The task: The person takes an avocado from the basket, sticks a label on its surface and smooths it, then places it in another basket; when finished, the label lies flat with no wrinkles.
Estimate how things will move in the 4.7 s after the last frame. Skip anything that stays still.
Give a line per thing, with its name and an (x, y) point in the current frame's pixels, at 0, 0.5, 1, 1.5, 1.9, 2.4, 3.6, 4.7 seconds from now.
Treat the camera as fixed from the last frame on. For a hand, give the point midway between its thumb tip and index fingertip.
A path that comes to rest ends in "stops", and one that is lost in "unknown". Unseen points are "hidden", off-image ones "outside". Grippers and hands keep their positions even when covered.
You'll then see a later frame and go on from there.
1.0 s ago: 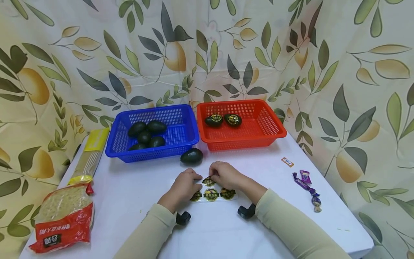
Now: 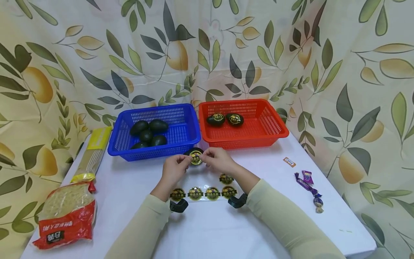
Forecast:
dark green avocado: (195, 155) (195, 157) (194, 158) (195, 166) (197, 166) (195, 168) (233, 155) (254, 114)
round gold and black label: (195, 157) (195, 154) (193, 156) (193, 160) (197, 159) (195, 163) (236, 153) (254, 112)
left hand: (199, 159) (199, 152) (196, 156) (198, 159) (203, 160) (200, 161) (215, 151) (220, 143)
right hand: (208, 157) (208, 154) (207, 155) (204, 158) (205, 162) (202, 166) (239, 153) (260, 114)

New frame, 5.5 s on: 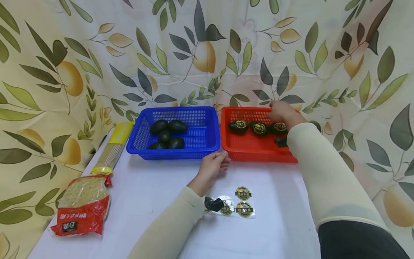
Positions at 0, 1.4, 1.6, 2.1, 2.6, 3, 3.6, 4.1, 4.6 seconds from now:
dark green avocado: (178, 127) (178, 126) (178, 126) (178, 118) (196, 129) (211, 164) stops
left hand: (234, 154) (147, 149) (148, 149) (148, 150) (148, 149) (147, 150) (148, 149) (184, 165) (242, 194)

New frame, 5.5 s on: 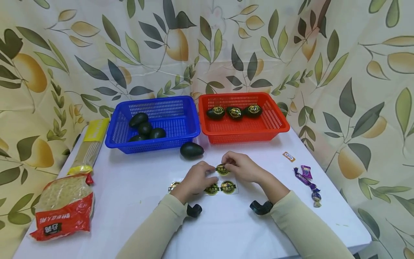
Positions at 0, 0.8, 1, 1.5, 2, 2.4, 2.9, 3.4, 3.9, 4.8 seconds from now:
dark green avocado: (191, 150) (191, 150) (189, 151) (190, 154) (191, 156) (191, 154) (191, 156) (193, 153) (190, 156) (232, 114)
round gold and black label: (223, 170) (189, 150) (189, 148) (189, 151) (190, 152) (191, 151) (189, 151) (192, 151) (190, 155) (231, 109)
left hand: (224, 173) (193, 151) (192, 148) (194, 152) (195, 152) (197, 150) (194, 151) (192, 152) (185, 154) (221, 137)
right hand: (231, 165) (204, 150) (203, 149) (203, 149) (201, 150) (199, 151) (196, 155) (196, 156) (194, 156) (235, 112)

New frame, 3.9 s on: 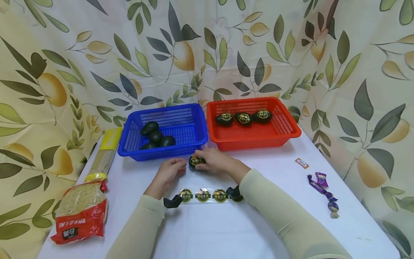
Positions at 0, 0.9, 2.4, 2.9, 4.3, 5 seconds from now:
dark green avocado: (198, 163) (239, 119) (224, 128) stops
dark green avocado: (168, 142) (168, 142) (168, 142) (168, 142) (165, 139) (181, 131)
round gold and black label: (197, 161) (237, 115) (222, 125) stops
left hand: (193, 161) (229, 143) (217, 146) (143, 148) (134, 150) (134, 150)
right hand: (201, 163) (241, 118) (218, 118) (183, 122) (168, 137) (188, 129)

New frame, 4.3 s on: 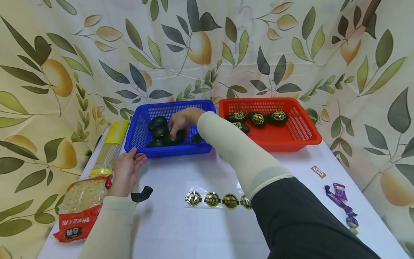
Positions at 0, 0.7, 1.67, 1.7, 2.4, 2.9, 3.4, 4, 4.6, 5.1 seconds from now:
dark green avocado: (175, 137) (195, 131) (207, 158) stops
round gold and black label: (193, 198) (193, 198) (193, 198) (193, 198) (193, 198) (193, 198) (193, 197) (192, 199) (200, 187) (205, 179)
left hand: (142, 148) (142, 149) (142, 149) (142, 149) (187, 181) (198, 196) (197, 195) (196, 196) (196, 194) (207, 180)
right hand: (178, 136) (202, 130) (216, 157) (216, 156) (214, 181) (200, 200) (199, 201) (200, 202) (210, 186) (216, 186)

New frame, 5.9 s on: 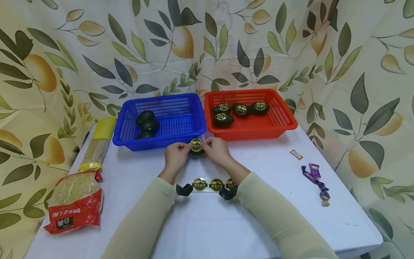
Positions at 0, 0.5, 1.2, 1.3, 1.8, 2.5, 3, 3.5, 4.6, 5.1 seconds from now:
dark green avocado: (196, 148) (196, 151) (196, 153) (196, 153) (195, 154) (214, 157) (249, 117) (249, 108) (246, 117) (250, 114)
round gold and black label: (196, 145) (197, 148) (196, 148) (195, 150) (196, 150) (215, 155) (250, 113) (248, 105) (248, 113) (251, 113)
left hand: (198, 146) (199, 150) (201, 147) (201, 147) (201, 146) (205, 148) (227, 134) (227, 133) (218, 141) (137, 141)
right hand: (210, 146) (210, 147) (203, 148) (203, 148) (202, 151) (219, 155) (255, 116) (253, 108) (250, 111) (193, 107)

